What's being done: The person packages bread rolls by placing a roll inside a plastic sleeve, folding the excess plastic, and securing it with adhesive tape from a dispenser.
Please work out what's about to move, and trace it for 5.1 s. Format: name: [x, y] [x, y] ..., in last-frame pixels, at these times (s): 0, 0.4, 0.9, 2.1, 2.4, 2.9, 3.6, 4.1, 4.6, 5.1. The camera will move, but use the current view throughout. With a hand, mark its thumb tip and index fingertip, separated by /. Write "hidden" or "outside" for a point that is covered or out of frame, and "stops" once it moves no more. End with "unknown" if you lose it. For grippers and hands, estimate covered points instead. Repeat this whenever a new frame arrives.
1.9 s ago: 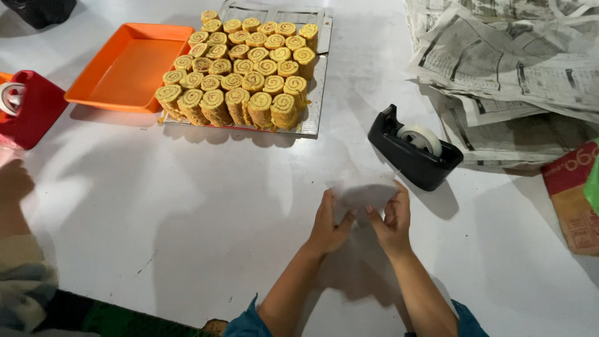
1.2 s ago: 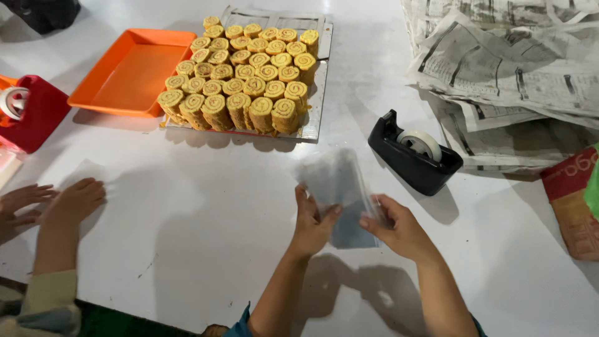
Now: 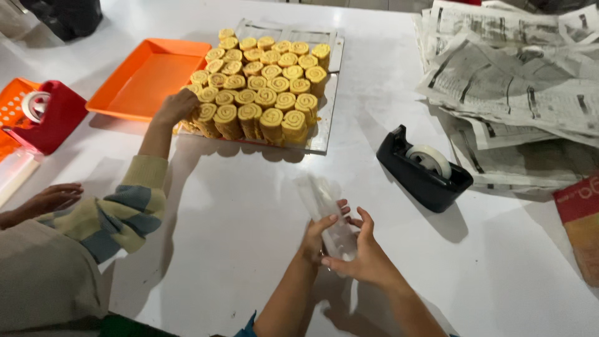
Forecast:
stack of clear plastic sleeves: [329, 219] [329, 226] [331, 227] [379, 218] [366, 215] [360, 215] [362, 218] [364, 217] [364, 192] [323, 217]
left hand: [337, 215]/[344, 203] [316, 206]/[344, 206] [305, 213]/[350, 207] [308, 208]/[341, 204] [333, 215]/[334, 205] [329, 221]/[326, 197] [335, 227]/[327, 202] [332, 219]/[334, 209] [296, 211]/[325, 183] [296, 210]/[339, 196]
right hand: [325, 261]/[360, 209] [335, 249]/[364, 204] [369, 252]/[351, 228] [399, 227]/[402, 215] [392, 222]/[396, 211] [383, 225]/[386, 216] [385, 227]/[395, 198] [393, 222]/[393, 213] [378, 218]/[382, 218] [367, 231]/[376, 215]

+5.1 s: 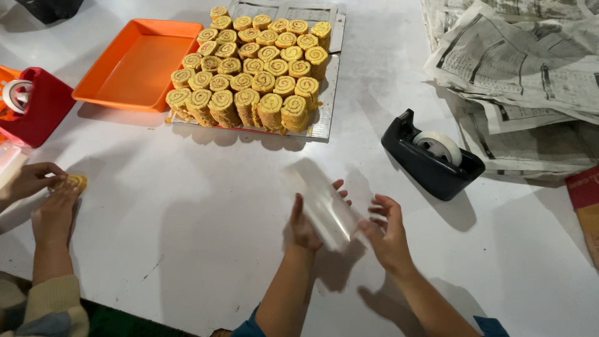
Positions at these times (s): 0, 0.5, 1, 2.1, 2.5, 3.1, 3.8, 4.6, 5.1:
stack of clear plastic sleeves: [324, 205] [336, 206] [342, 211] [368, 167] [366, 173] [370, 168] stops
yellow swirl roll slice: [294, 106] [294, 106] [294, 106] [294, 106] [294, 106] [294, 106] [289, 104] [290, 103] [307, 161]
left hand: [296, 198]/[340, 182] [344, 205]/[350, 189] [349, 216]/[364, 201] [324, 189]/[307, 164] [261, 181]/[260, 174] [266, 171]/[257, 168] [277, 171]/[260, 160] [276, 173]/[268, 164] [263, 172]/[256, 167]
right hand: [369, 217]/[378, 200] [339, 244]/[369, 200] [342, 267]/[375, 198] [390, 188]/[392, 182] [367, 170]/[388, 170] [357, 141]/[343, 128] [284, 116]/[304, 102] [280, 116]/[302, 98] [302, 178]/[322, 152]

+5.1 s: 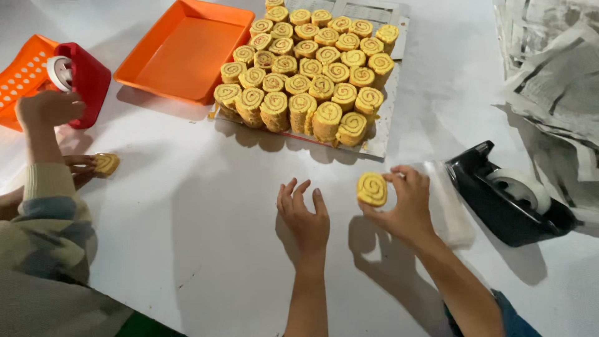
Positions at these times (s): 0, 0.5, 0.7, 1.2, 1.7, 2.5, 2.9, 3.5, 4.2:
yellow swirl roll slice: [372, 188] [387, 234] [378, 172] [356, 120] [355, 120] [373, 129] [379, 222] [377, 228] [377, 228]
short stack of yellow swirl roll slices: [352, 129] [352, 129] [352, 129] [352, 129] [350, 133] [362, 138] [372, 233] [375, 242] [375, 242]
left hand: [317, 191]/[310, 184] [314, 192]/[311, 186] [316, 192]/[312, 185] [309, 190]/[312, 185] [305, 190]/[315, 185] [303, 188]/[311, 184] [306, 189]/[314, 185] [336, 199]/[334, 204] [423, 317]/[418, 269]
right hand: [361, 204]/[388, 178] [372, 255]/[399, 224] [362, 191]/[393, 168] [339, 135]/[371, 117] [339, 144]/[359, 110] [352, 151]/[379, 115] [368, 250]/[377, 210] [437, 245]/[431, 224] [470, 231]/[463, 223]

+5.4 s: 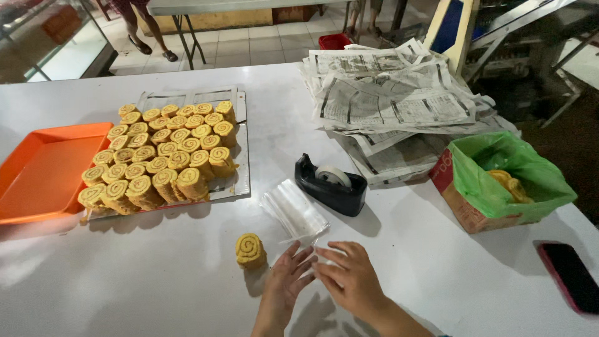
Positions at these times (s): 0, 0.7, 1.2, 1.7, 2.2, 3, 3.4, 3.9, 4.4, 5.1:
yellow swirl roll slice: [248, 247] [248, 247] [248, 247] [248, 247] [246, 250] [243, 253] [240, 260] [242, 259] [252, 258] [258, 252]
short stack of yellow swirl roll slices: [252, 259] [252, 259] [252, 259] [252, 259] [247, 264] [236, 267] [240, 272] [242, 270] [249, 267] [251, 261]
single clear plastic sleeve: [313, 255] [313, 280] [280, 279] [203, 334] [195, 336] [174, 336] outside outside [167, 336] [174, 327]
left hand: [284, 257]/[298, 246] [312, 293]/[316, 279] [256, 284]/[272, 263] [194, 327]/[203, 298] [184, 326]/[200, 298] [161, 335]/[171, 303] outside/[162, 309] outside/[156, 313] outside/[162, 310] [173, 326]/[173, 294]
right hand: [318, 269]/[313, 263] [318, 263]/[316, 263] [307, 250]/[305, 244] [250, 265]/[251, 230] [251, 272]/[236, 234] [240, 273]/[240, 232] [241, 293]/[239, 240] [244, 281]/[234, 254] [267, 278]/[246, 249] [259, 271]/[251, 236]

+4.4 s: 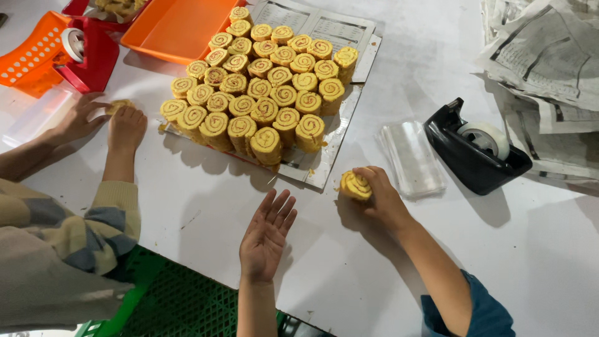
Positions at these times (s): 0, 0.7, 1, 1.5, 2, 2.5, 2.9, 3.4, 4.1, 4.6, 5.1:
yellow swirl roll slice: [357, 183] [368, 181] [422, 167] [459, 185] [437, 188] [406, 188] [412, 193] [410, 196] [415, 194] [411, 192] [401, 197]
single clear plastic sleeve: [273, 215] [283, 212] [331, 211] [407, 200] [408, 199] [397, 188] [403, 193] [408, 200] [414, 197] stops
left hand: [262, 216]/[273, 192] [284, 211]/[289, 183] [331, 212]/[339, 179] [381, 184]/[437, 170] [406, 195]/[424, 173] [391, 180]/[393, 169] [407, 189]/[401, 175] [410, 195]/[402, 179] [411, 192]/[414, 186] [412, 192]/[414, 186] [403, 193]/[399, 184]
right hand: [363, 209]/[356, 172] [363, 199]/[367, 163] [408, 186]/[435, 148] [432, 195]/[494, 170] [417, 199]/[473, 173] [426, 208]/[441, 173] [421, 203]/[436, 186] [417, 208]/[428, 195] [422, 203]/[430, 190] [420, 203]/[428, 191] [448, 188]/[452, 181]

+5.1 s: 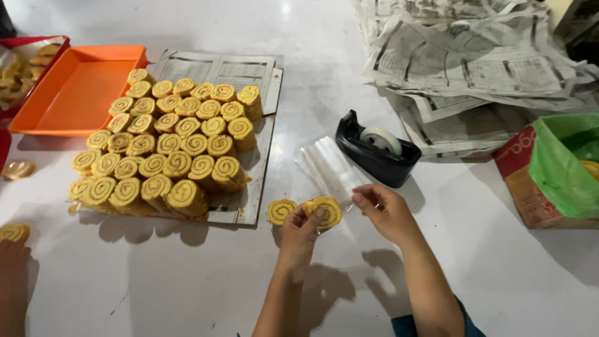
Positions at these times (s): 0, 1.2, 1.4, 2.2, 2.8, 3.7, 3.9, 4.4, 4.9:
yellow swirl roll slice: [323, 213] [332, 213] [334, 212] [328, 209] [337, 208] [330, 208] [324, 203] [352, 234] [332, 212]
single clear plastic sleeve: [331, 210] [332, 219] [334, 217] [328, 209] [338, 210] [332, 212] [325, 205] [352, 231] [332, 210]
left hand: [322, 209]/[319, 201] [344, 211]/[342, 208] [343, 212]/[342, 209] [330, 211]/[327, 201] [328, 212]/[317, 196] [330, 210]/[325, 203] [319, 207]/[312, 199] [354, 233]/[347, 215] [329, 207]/[325, 206]
right hand: [353, 195]/[359, 186] [339, 237]/[348, 232] [338, 238]/[347, 230] [338, 218]/[340, 209] [343, 214]/[347, 206] [334, 218]/[340, 205] [324, 213]/[327, 204] [354, 239]/[354, 228] [343, 217]/[342, 205]

